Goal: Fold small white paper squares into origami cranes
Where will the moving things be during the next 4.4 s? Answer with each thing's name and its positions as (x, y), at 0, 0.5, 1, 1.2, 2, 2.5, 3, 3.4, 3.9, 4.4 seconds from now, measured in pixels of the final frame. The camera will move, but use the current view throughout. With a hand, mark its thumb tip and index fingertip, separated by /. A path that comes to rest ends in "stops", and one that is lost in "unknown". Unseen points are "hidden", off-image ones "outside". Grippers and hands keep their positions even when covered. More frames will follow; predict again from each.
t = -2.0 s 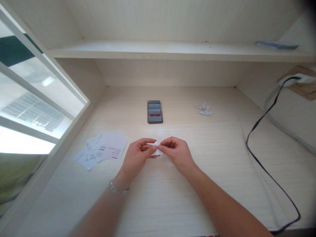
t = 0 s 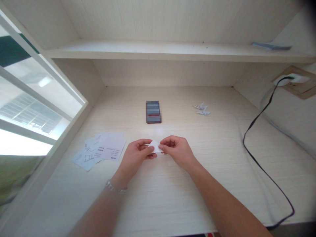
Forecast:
left hand: (156, 147)/(154, 142) (155, 147)/(153, 142) (155, 147)/(151, 140) (154, 146)/(150, 139) (153, 145)/(148, 138) (152, 145)/(150, 140) (155, 146)/(152, 142) (157, 146)/(157, 146) (157, 145)/(156, 148) (153, 143)/(157, 148)
right hand: (160, 146)/(160, 145) (160, 146)/(160, 145) (161, 146)/(162, 153) (163, 143)/(165, 151) (162, 145)/(162, 149) (164, 140)/(163, 148) (160, 146)/(162, 153) (160, 148)/(162, 154) (159, 149)/(159, 154) (158, 148)/(159, 151)

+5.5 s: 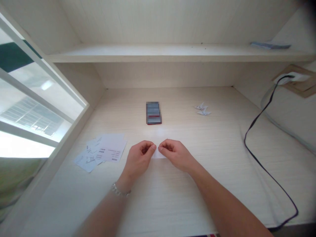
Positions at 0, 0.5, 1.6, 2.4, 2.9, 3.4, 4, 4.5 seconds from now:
small folded white paper: (157, 153) (157, 154) (152, 146) (171, 151) (165, 155) (163, 153) (158, 152) (159, 149)
left hand: (155, 146)/(156, 150) (156, 146)/(155, 150) (149, 140)/(148, 141) (155, 154)/(157, 157) (159, 153)/(161, 155) (159, 151)/(160, 152) (156, 146)/(157, 149) (156, 145)/(156, 145)
right hand: (161, 149)/(160, 152) (164, 154)/(163, 157) (164, 145)/(163, 147) (171, 140)/(173, 144) (167, 143)/(168, 146) (166, 145)/(167, 145) (166, 147)/(164, 148) (170, 143)/(169, 145)

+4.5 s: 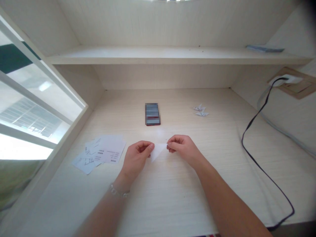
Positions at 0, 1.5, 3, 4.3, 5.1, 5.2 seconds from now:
small folded white paper: (157, 150) (159, 146) (154, 147) stops
left hand: (154, 146)/(155, 146) (159, 151)/(159, 150) (156, 149)/(156, 145) (156, 148)/(156, 143) (155, 148)/(155, 139) (155, 149)/(155, 139)
right hand: (169, 144)/(168, 146) (159, 149)/(158, 148) (162, 149)/(156, 147) (161, 147)/(157, 148) (161, 147)/(155, 143) (160, 150)/(154, 143)

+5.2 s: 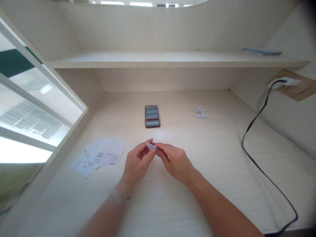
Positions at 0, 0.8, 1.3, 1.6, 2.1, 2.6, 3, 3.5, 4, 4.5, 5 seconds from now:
small folded white paper: (152, 147) (158, 151) (157, 157) (159, 159) (160, 156) (161, 158) (160, 158) (160, 158) (159, 160) stops
left hand: (155, 152)/(154, 142) (150, 148)/(154, 142) (152, 151)/(154, 147) (154, 154)/(155, 149) (155, 152)/(155, 148) (156, 153)/(156, 149) (154, 153)/(155, 150) (155, 154)/(155, 149) (154, 154)/(153, 152) stops
right hand: (159, 153)/(153, 146) (164, 150)/(159, 147) (161, 154)/(156, 150) (160, 155)/(156, 151) (159, 153)/(156, 150) (159, 154)/(158, 149) (159, 155)/(156, 151) (158, 155)/(155, 153) stops

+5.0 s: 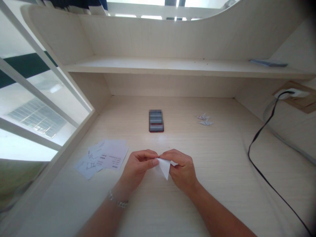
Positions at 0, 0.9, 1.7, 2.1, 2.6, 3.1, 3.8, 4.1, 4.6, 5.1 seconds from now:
small folded white paper: (164, 167) (164, 167) (164, 168) (164, 169) (159, 158) (162, 152) stops
left hand: (159, 162)/(158, 158) (158, 161)/(158, 157) (158, 162)/(158, 157) (159, 165)/(158, 160) (155, 154)/(153, 152) (159, 157)/(157, 152) (160, 159)/(158, 149) (160, 157)/(159, 150) stops
right hand: (162, 161)/(158, 158) (163, 160)/(158, 157) (165, 160)/(159, 158) (168, 160)/(159, 160) (164, 155)/(161, 149) (164, 155)/(168, 141) (165, 153)/(165, 149) (165, 153)/(164, 150) stops

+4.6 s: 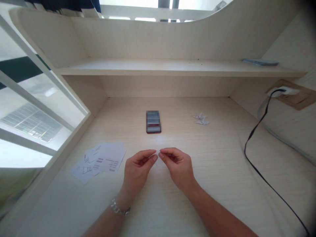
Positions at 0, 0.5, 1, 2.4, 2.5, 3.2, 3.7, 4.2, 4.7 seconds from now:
left hand: (157, 158)/(155, 152) (157, 157)/(156, 152) (158, 159)/(157, 154) (163, 161)/(161, 164) (162, 160)/(159, 166) (158, 157)/(157, 162) (156, 156)/(156, 157) (162, 159)/(159, 166) (162, 163)/(160, 166)
right hand: (162, 154)/(160, 152) (161, 155)/(159, 152) (160, 156)/(160, 153) (163, 152)/(166, 150) (163, 152)/(166, 150) (162, 152)/(167, 150) (163, 151)/(168, 150) (164, 151)/(167, 148) (161, 155)/(164, 148)

